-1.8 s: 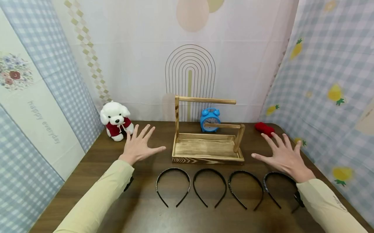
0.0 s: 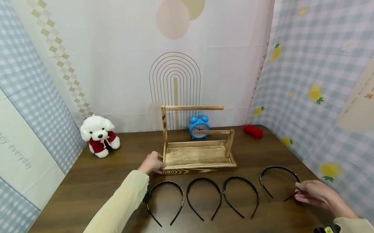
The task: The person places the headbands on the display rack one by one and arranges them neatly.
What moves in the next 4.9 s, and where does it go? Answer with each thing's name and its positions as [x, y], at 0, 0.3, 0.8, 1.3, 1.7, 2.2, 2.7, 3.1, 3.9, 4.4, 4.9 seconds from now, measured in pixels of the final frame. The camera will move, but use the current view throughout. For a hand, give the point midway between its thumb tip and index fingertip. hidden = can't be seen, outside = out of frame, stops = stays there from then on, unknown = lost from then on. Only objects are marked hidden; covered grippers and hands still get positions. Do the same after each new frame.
black toothed headband: [280, 182] [277, 170] [272, 153] [269, 134] [258, 124] [250, 116] [242, 114] [234, 114] [216, 113] [205, 115] [197, 114]
right hand: [294, 187] [290, 175] [283, 159] [278, 143] [266, 134] [257, 125] [250, 123] [241, 122] [223, 120] [212, 121] [201, 123]

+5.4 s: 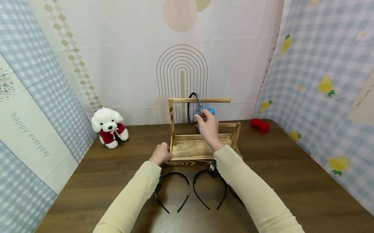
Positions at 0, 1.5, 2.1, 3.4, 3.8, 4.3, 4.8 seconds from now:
black toothed headband: [194, 107] [178, 111] stops
black toothed headband: [236, 195] [236, 195] [236, 195] [249, 186] [251, 185] [255, 181] [253, 173]
right hand: [198, 116] [190, 125] [200, 137] [262, 185] [267, 186] [267, 180] [264, 172]

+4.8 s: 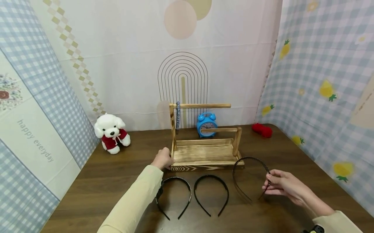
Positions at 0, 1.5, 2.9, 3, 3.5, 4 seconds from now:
black toothed headband: [251, 178] [245, 125] [235, 115] [235, 115] [227, 112] [218, 113]
right hand: [265, 177] [255, 131] [241, 119] [240, 119] [232, 118] [223, 118]

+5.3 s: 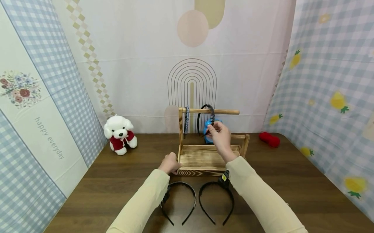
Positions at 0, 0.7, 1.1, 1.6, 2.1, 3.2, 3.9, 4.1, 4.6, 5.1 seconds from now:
black toothed headband: [206, 120] [195, 121] stops
black toothed headband: [216, 202] [216, 202] [216, 202] [216, 202] [216, 202] [216, 201] [218, 201] [217, 200] [213, 190] [212, 176]
right hand: [210, 126] [197, 127] [198, 128] [207, 134] [214, 146] [230, 193] [231, 194] [230, 192] [226, 184] [225, 175]

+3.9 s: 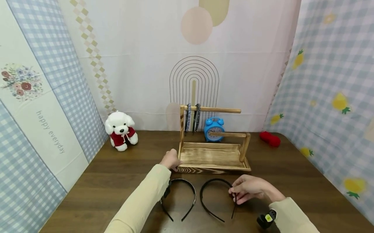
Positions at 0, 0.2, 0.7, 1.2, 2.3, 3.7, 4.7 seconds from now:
black toothed headband: [218, 199] [217, 198] [213, 188] [212, 174] [213, 147] [225, 144] [235, 145]
right hand: [231, 192] [230, 190] [227, 182] [226, 173] [222, 152] [228, 151] [237, 151]

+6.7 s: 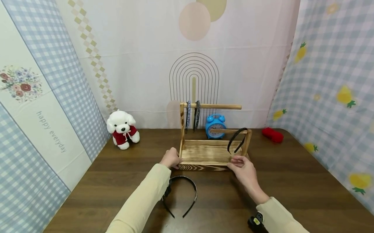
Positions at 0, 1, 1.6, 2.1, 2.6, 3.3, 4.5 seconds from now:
black toothed headband: [179, 195] [179, 195] [183, 194] [185, 192] [186, 189] [194, 176] [204, 153]
right hand: [232, 160] [201, 184] [199, 188] [200, 188] [198, 186] [207, 176] [216, 160]

